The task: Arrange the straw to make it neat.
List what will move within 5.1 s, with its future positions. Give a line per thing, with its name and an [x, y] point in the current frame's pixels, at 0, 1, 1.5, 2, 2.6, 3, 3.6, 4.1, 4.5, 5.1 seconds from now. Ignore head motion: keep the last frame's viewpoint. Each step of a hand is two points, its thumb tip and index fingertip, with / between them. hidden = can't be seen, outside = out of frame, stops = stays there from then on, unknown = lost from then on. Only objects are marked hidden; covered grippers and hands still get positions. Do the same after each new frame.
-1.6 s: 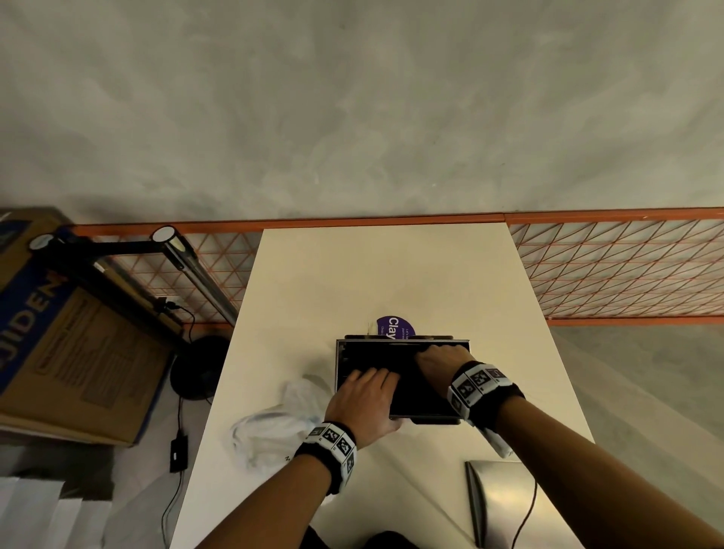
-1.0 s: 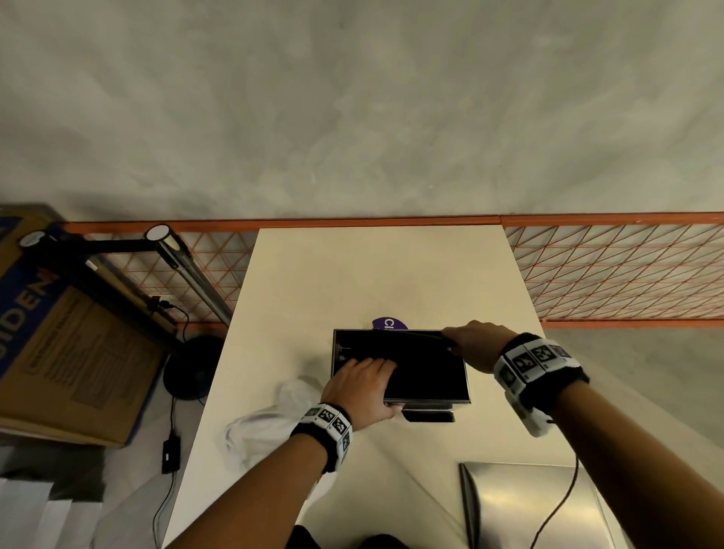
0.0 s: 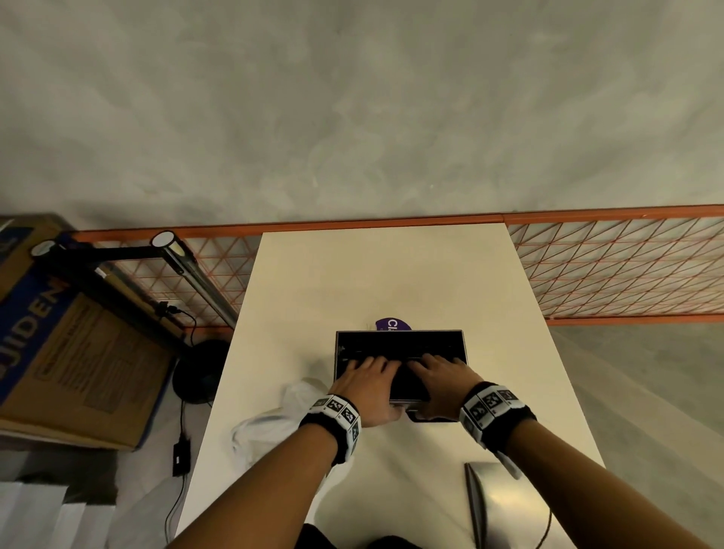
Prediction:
right hand: [412, 415]/[408, 365] [408, 421]/[412, 377] [407, 421]/[418, 387] [410, 422]/[405, 380] [410, 421]/[404, 377] [409, 422]/[407, 385] [412, 421]/[411, 389] [409, 415]/[405, 381] [409, 416]/[402, 372] [407, 411]/[403, 368]

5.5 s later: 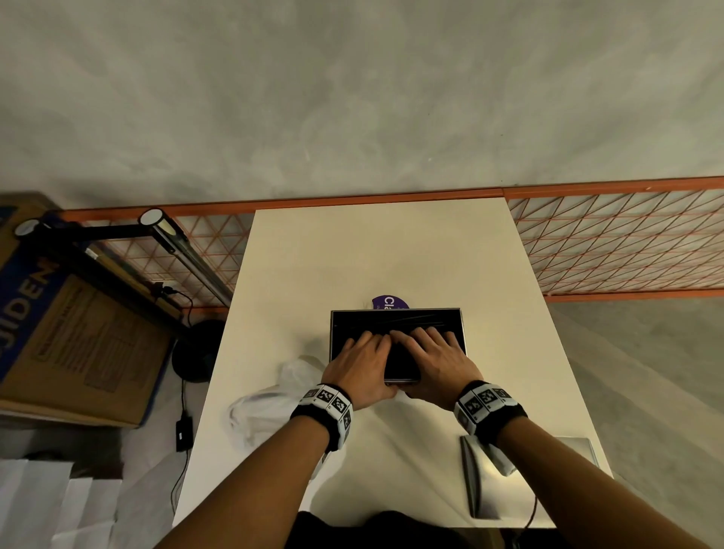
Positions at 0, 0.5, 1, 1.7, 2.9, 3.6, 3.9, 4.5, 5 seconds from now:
bunch of black straws: [397, 336] [397, 337] [398, 338] [396, 342] [397, 349] [397, 350] [398, 349] [398, 346] [397, 354]
left hand: [398, 385]/[389, 345] [399, 387]/[391, 345] [397, 391]/[389, 349] [394, 391]/[386, 368] [397, 393]/[390, 368] [397, 397]/[391, 365] [397, 396]/[391, 363] [397, 391]/[393, 357] [397, 400]/[389, 386]
right hand: [399, 387]/[397, 333] [398, 385]/[398, 326] [398, 387]/[397, 333] [396, 388]/[397, 336] [412, 395]/[398, 361] [411, 399]/[400, 373] [412, 396]/[396, 366] [410, 402]/[392, 379] [410, 411]/[390, 381]

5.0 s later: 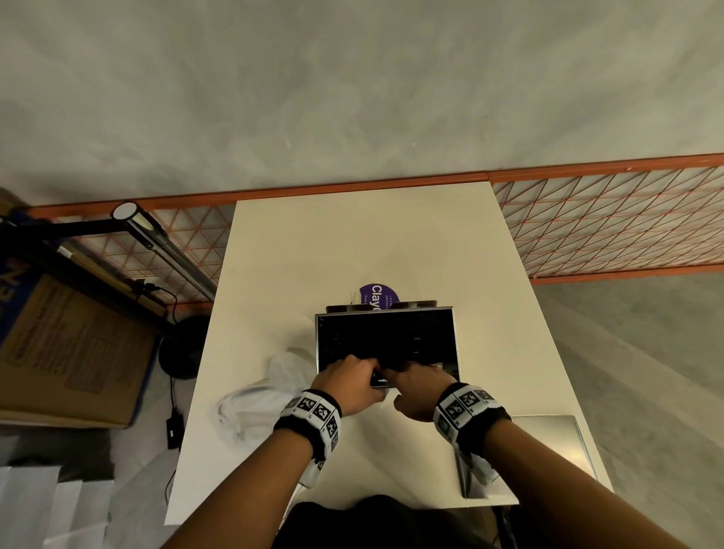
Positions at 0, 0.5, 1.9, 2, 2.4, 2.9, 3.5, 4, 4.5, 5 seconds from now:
left hand: [386, 387]/[379, 375] [385, 375]/[378, 360] [379, 389]/[381, 370] [379, 391]/[381, 371] [378, 387]/[379, 370] [378, 378]/[380, 365] [388, 378]/[379, 366] [387, 377]/[379, 366] [382, 392]/[374, 380] [380, 392]/[375, 378]
right hand: [400, 398]/[379, 370] [402, 376]/[395, 356] [394, 398]/[397, 373] [395, 398]/[400, 373] [402, 381]/[403, 371] [393, 383]/[400, 360] [396, 375]/[401, 362] [405, 374]/[404, 353] [396, 410]/[386, 372] [391, 400]/[383, 372]

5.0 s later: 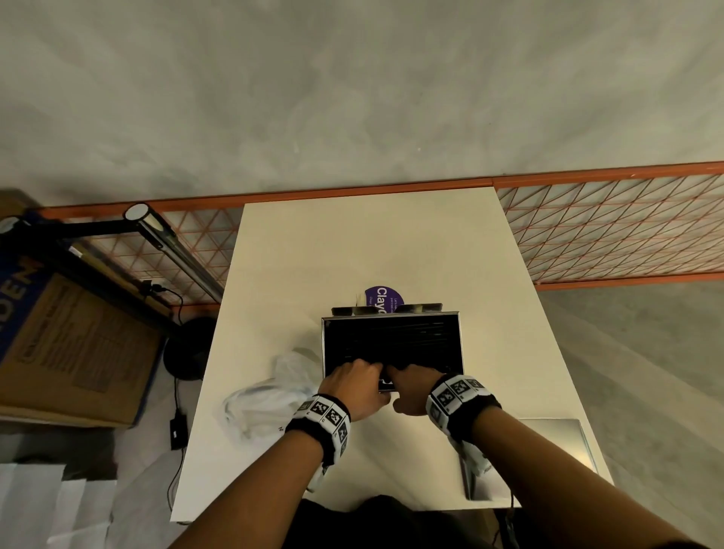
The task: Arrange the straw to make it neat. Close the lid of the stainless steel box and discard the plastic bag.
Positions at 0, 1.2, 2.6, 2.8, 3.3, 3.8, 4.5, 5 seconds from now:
stainless steel box: [391, 351] [391, 338] [390, 332] stops
bunch of black straws: [391, 345] [391, 330] [390, 319] stops
left hand: [385, 392]/[380, 378] [388, 376]/[374, 370] [400, 364]/[385, 313] [398, 364]/[384, 330] [402, 364]/[384, 326] [406, 363]/[386, 325] [399, 359]/[389, 312] [398, 345]/[390, 315]
right hand: [396, 400]/[388, 373] [398, 383]/[384, 359] [392, 368]/[387, 317] [398, 368]/[391, 331] [392, 367]/[392, 331] [401, 365]/[404, 346] [392, 352]/[389, 330] [398, 326]/[398, 316]

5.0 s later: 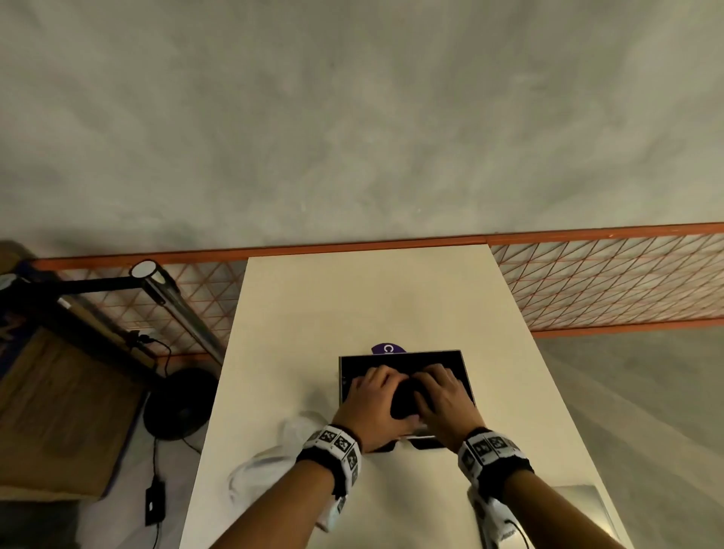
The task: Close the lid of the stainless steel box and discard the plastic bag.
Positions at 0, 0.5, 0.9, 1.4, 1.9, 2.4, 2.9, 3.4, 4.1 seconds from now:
stainless steel box: [405, 396] [405, 381] [411, 382] [397, 377] [402, 389] stops
bunch of black straws: [405, 381] [405, 367] [411, 371] [394, 367] [400, 378] stops
left hand: [417, 413]/[405, 378] [346, 369]/[338, 374] [348, 372]/[342, 373] [335, 373]/[328, 376] [345, 378]/[336, 376] stops
right hand: [416, 392]/[413, 380] [469, 363]/[469, 364] [480, 362]/[478, 362] [460, 355]/[460, 354] [449, 355]/[450, 351] [430, 368]/[440, 368] [420, 365]/[441, 358] [425, 363]/[433, 371] [430, 377]/[447, 354]

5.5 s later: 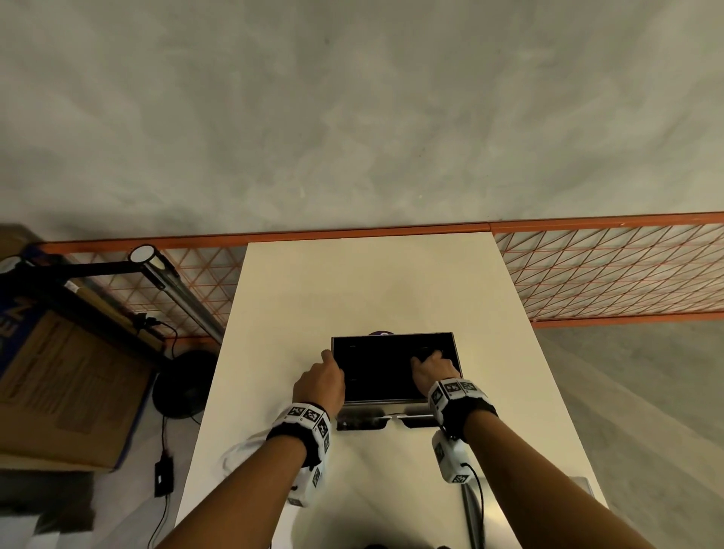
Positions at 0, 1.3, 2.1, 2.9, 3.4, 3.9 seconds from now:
left hand: [334, 371]/[327, 362] [334, 370]/[327, 362] [335, 368]/[326, 363] [333, 370]/[326, 364] [333, 372]/[324, 365] [320, 408]/[323, 407]
right hand: [415, 359]/[433, 362] [359, 411]/[369, 397] [367, 384]/[366, 366] [457, 368]/[463, 346] [459, 382]/[457, 372] [440, 370]/[437, 355]

